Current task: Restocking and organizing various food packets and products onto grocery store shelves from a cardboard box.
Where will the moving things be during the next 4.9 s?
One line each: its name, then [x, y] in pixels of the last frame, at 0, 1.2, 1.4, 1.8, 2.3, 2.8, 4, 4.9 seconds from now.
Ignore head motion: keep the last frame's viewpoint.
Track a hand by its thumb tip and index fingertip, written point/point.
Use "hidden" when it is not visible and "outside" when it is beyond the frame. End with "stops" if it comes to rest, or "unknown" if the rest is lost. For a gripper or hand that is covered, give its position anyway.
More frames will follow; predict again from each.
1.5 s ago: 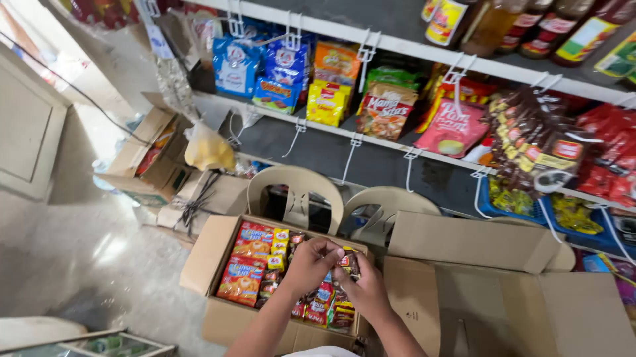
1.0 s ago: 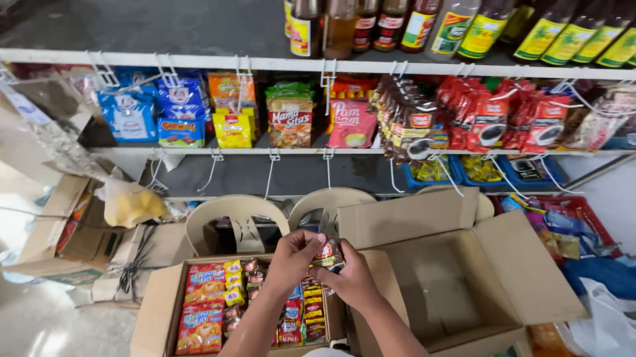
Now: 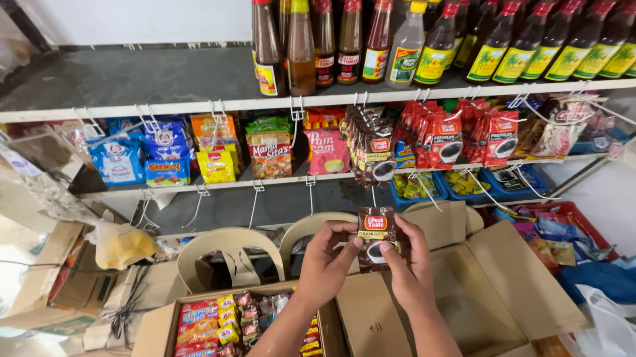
brown Great Taste coffee sachet: [377, 238] [295, 188] [289, 183] [287, 182] [281, 177] [280, 173] [284, 140] [288, 138]
left hand: [358, 241]/[356, 229] [282, 202]/[284, 190] [277, 192]/[280, 181] [275, 191]/[277, 182] [269, 185]/[273, 177] [270, 180]/[275, 174] [278, 142]/[276, 139] [288, 251]/[285, 245]
right hand: [384, 244]/[394, 217] [304, 212]/[315, 173] [297, 204]/[309, 165] [295, 200]/[305, 163] [289, 195]/[299, 159] [286, 191]/[296, 156] [286, 148]/[295, 126] [294, 217]/[302, 196]

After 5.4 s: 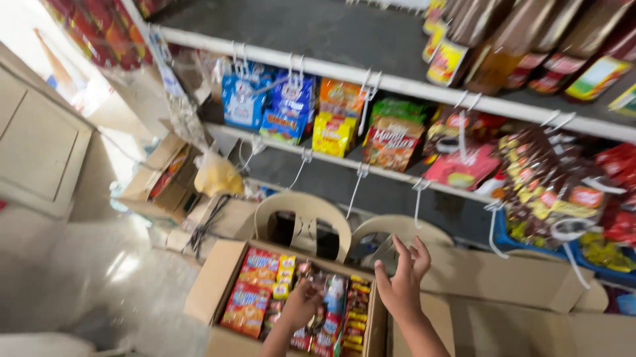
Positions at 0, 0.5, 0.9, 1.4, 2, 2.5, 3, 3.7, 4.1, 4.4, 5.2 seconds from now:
brown Great Taste coffee sachet: hidden hidden [316, 332] [323, 306] [412, 234] [460, 200] [451, 195] [451, 186] [447, 171] [446, 157] [444, 140]
left hand: [322, 294]/[320, 292] [296, 341]/[293, 335] [316, 339]/[305, 332] [323, 315]/[320, 299] [402, 245]/[399, 225] [447, 209]/[444, 179] [440, 199]/[439, 173] [439, 191]/[437, 168] [435, 173]/[436, 154] [438, 155]/[438, 138] [437, 138]/[430, 121]
right hand: [380, 263]/[395, 237] [337, 342]/[337, 336] [322, 339]/[327, 326] [325, 305]/[325, 300] [414, 245]/[421, 221] [456, 218]/[496, 175] [450, 210]/[485, 167] [448, 201]/[483, 159] [448, 187]/[479, 155] [447, 165]/[476, 136] [444, 151]/[470, 122]

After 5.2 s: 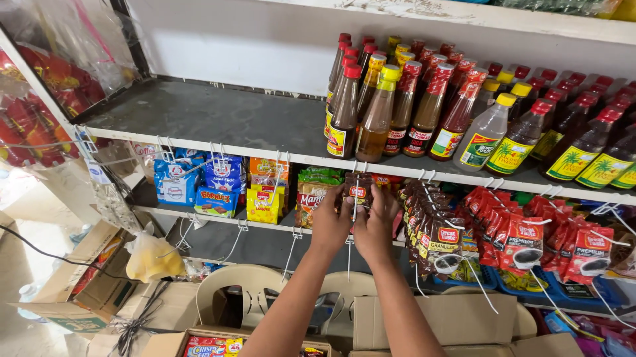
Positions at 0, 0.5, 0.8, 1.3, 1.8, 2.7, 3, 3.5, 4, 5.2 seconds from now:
left hand: [349, 198]/[343, 185] [350, 195]/[342, 185] [351, 196]/[343, 186] [350, 212]/[340, 192] outside/[266, 344] outside outside outside outside outside
right hand: [361, 208]/[374, 183] [361, 206]/[374, 184] [361, 206]/[375, 183] [361, 213]/[375, 191] [317, 324]/[322, 297] outside outside outside outside outside/[286, 349]

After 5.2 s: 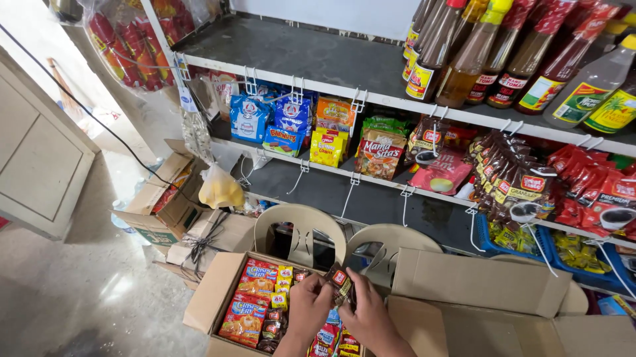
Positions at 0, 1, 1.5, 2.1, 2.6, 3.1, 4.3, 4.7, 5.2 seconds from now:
brown Great Taste coffee sachet: [340, 286] [410, 214] [429, 185] [427, 183] [425, 182] [424, 175] [424, 153] stops
left hand: [329, 283]/[329, 293] [398, 228]/[392, 215] [416, 197]/[417, 177] [414, 193]/[416, 175] [415, 192]/[416, 177] [416, 186]/[418, 171] [419, 158]/[416, 147] [418, 157]/[416, 146] [416, 171]/[410, 149]
right hand: [345, 301]/[351, 268] [412, 235]/[441, 205] [428, 207]/[464, 171] [425, 202]/[460, 167] [423, 200]/[456, 166] [427, 189]/[454, 159] [426, 171]/[453, 140] [425, 169]/[452, 141] [417, 184]/[452, 158]

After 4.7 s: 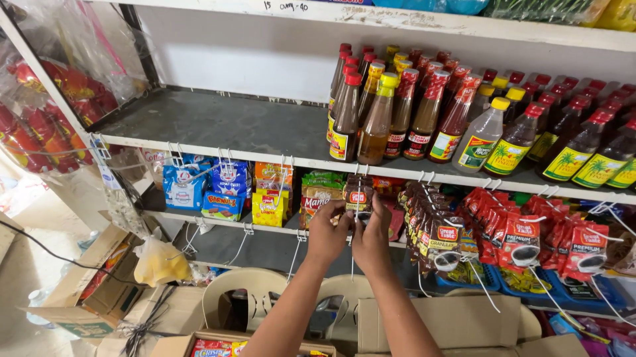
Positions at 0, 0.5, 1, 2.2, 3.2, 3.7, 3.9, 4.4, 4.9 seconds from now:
brown Great Taste coffee sachet: hidden hidden hidden outside outside [274, 356] [278, 346] outside outside
left hand: [349, 214]/[346, 203] [347, 228]/[340, 208] [284, 348]/[286, 328] outside [256, 356]/outside [256, 336]/[257, 348] [263, 341]/[262, 340] outside outside
right hand: [359, 223]/[376, 196] [353, 239]/[379, 211] [333, 326]/[354, 290] outside outside/[281, 349] outside/[278, 334] [275, 352]/[286, 330] outside/[288, 348] outside

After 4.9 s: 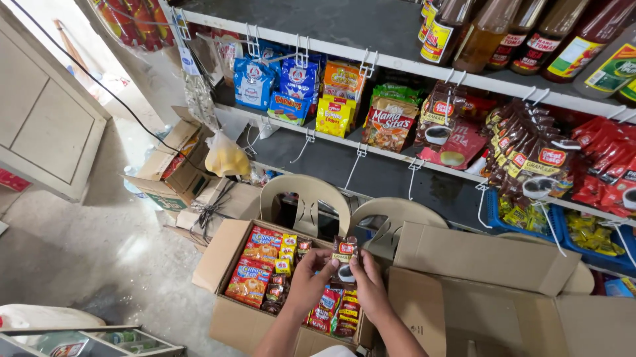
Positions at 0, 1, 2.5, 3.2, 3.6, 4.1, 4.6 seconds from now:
brown Great Taste coffee sachet: [345, 261] [351, 262] [460, 171] [465, 125] [459, 121] [449, 138] [445, 147]
left hand: [335, 260]/[335, 254] [339, 262]/[343, 257] [435, 175]/[440, 142] [442, 128]/[451, 91] [439, 123]/[445, 88] [428, 141]/[440, 95] [437, 139]/[437, 105]
right hand: [354, 257]/[347, 250] [363, 263]/[355, 253] [464, 176]/[502, 143] [464, 137]/[496, 99] [461, 130]/[492, 90] [452, 144]/[476, 106] [447, 153]/[470, 115]

